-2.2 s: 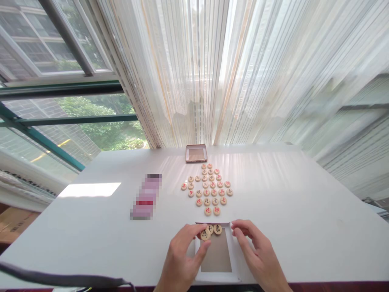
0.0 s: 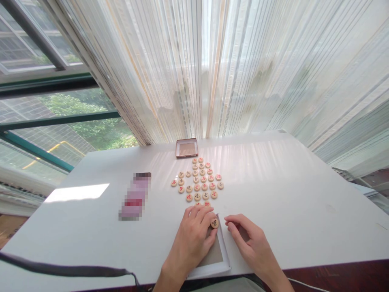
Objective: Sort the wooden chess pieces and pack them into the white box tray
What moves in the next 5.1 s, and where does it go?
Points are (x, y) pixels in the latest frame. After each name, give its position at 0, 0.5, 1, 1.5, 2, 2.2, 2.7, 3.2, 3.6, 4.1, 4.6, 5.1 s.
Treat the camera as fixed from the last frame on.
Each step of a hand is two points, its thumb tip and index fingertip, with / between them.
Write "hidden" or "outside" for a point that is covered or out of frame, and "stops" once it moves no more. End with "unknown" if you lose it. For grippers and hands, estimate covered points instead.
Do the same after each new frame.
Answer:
wooden chess piece with black advisor character: (205, 196) (205, 196) (205, 196) (205, 196) (205, 196) (205, 196) (205, 196) (205, 196) (206, 196) (205, 195) (211, 222) (203, 234)
left hand: (213, 227)/(219, 221) (214, 224)/(217, 216) (215, 227)/(218, 216) (194, 232)/(195, 216) (194, 230)/(200, 218) (194, 229)/(200, 218) (183, 223)/(186, 215) (183, 225)/(186, 218) (183, 225)/(186, 219) (183, 225)/(185, 219) (181, 225)/(184, 218) (196, 239)/(199, 230)
right hand: (231, 224)/(225, 223) (229, 226)/(223, 225) (228, 227)/(222, 225) (226, 227)/(222, 223) (211, 226)/(202, 217) (211, 225)/(203, 219) (221, 213)/(214, 207) (213, 198)/(205, 198) (207, 195)/(209, 199) (206, 194)/(208, 197) (213, 228)/(206, 221) (205, 241)/(201, 233)

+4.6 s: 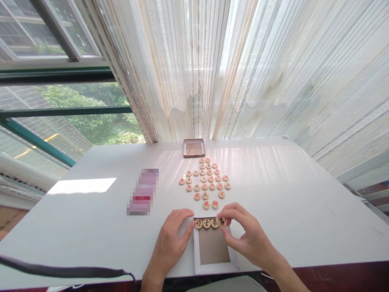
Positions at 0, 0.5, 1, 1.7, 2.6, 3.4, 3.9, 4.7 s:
wooden chess piece with black advisor character: (222, 220) (215, 231) (194, 224) (199, 226) (196, 228) (209, 237) hidden hidden
left hand: (191, 223)/(193, 215) (209, 236)/(211, 228) (192, 223)/(192, 218) (197, 235)/(198, 221) (193, 237)/(195, 226) (198, 244)/(200, 229) (194, 236)/(198, 223) (193, 235)/(198, 223)
right hand: (225, 226)/(218, 218) (218, 237)/(215, 230) (234, 224)/(229, 220) (237, 218)/(233, 217) (237, 219)/(233, 218) (215, 240)/(209, 236) (209, 236)/(200, 232) (210, 234)/(198, 234)

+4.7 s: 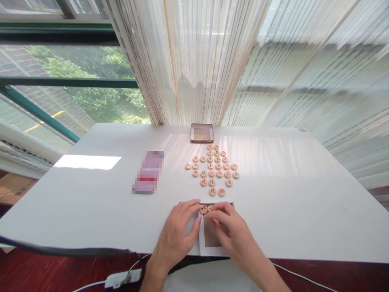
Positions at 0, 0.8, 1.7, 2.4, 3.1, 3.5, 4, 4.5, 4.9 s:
right hand: (216, 219)/(203, 219) (209, 219)/(208, 225) (212, 224)/(207, 226) (208, 224)/(207, 227) (230, 214)/(227, 203) (219, 211)/(215, 203) stops

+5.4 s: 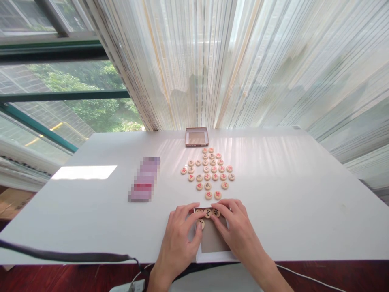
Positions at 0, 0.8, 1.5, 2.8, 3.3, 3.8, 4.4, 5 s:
wooden chess piece with black elephant character: (212, 156) (212, 156) (212, 156) (212, 154) (211, 152) (237, 195) (241, 202) (243, 200)
left hand: (197, 223)/(206, 213) (196, 223)/(205, 213) (196, 223)/(206, 213) (190, 220)/(197, 210) (191, 220)/(198, 212) (192, 220)/(198, 211) (198, 220)/(200, 206) (191, 215)/(196, 205)
right hand: (216, 214)/(212, 206) (214, 215)/(212, 206) (216, 214)/(211, 206) (212, 155)/(212, 156) (212, 154)/(213, 154) (238, 198)/(236, 189) (241, 205)/(239, 199) (242, 205)/(239, 198)

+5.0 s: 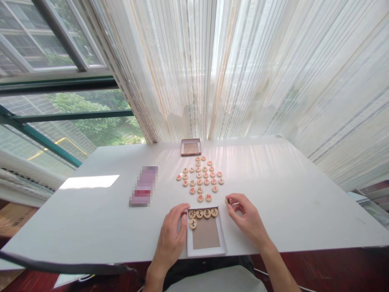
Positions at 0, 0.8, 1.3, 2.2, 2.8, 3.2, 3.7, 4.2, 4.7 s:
wooden chess piece with black elephant character: (229, 200) (207, 163) (200, 177) (197, 179) (197, 179) (186, 170) (195, 176) (196, 179) (199, 180)
left hand: (185, 216)/(189, 207) (204, 156)/(205, 157) (201, 180)/(203, 180) (199, 186)/(202, 178) (197, 186)/(199, 178) (186, 176)/(187, 169) (194, 185)/(195, 183) (197, 187)/(197, 180) (198, 185)/(201, 181)
right hand: (229, 204)/(226, 199) (208, 169)/(209, 160) (206, 184)/(201, 175) (205, 185)/(201, 179) (205, 181)/(203, 181) (208, 179)/(206, 179) (208, 181)/(205, 180) (206, 188)/(202, 181) (205, 187)/(201, 180)

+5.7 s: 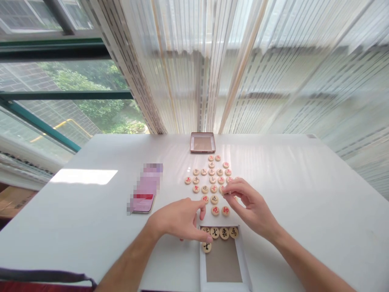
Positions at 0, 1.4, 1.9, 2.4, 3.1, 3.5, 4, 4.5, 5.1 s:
wooden chess piece with black elephant character: (224, 193) (204, 263) stops
left hand: (211, 244)/(204, 223) (205, 246)/(205, 226) (205, 247)/(204, 227) (210, 238)/(203, 228) (206, 233)/(203, 227) (206, 234)/(203, 228) (206, 234)/(203, 228) (203, 233)/(202, 226) (195, 179)/(193, 178)
right hand: (228, 195)/(223, 193) (210, 259)/(209, 264) (209, 257)/(210, 262) (214, 256)/(211, 259) (212, 257)/(210, 261) (214, 269)/(209, 269) (227, 259)/(227, 261) (239, 244)/(243, 253) (241, 225)/(244, 227)

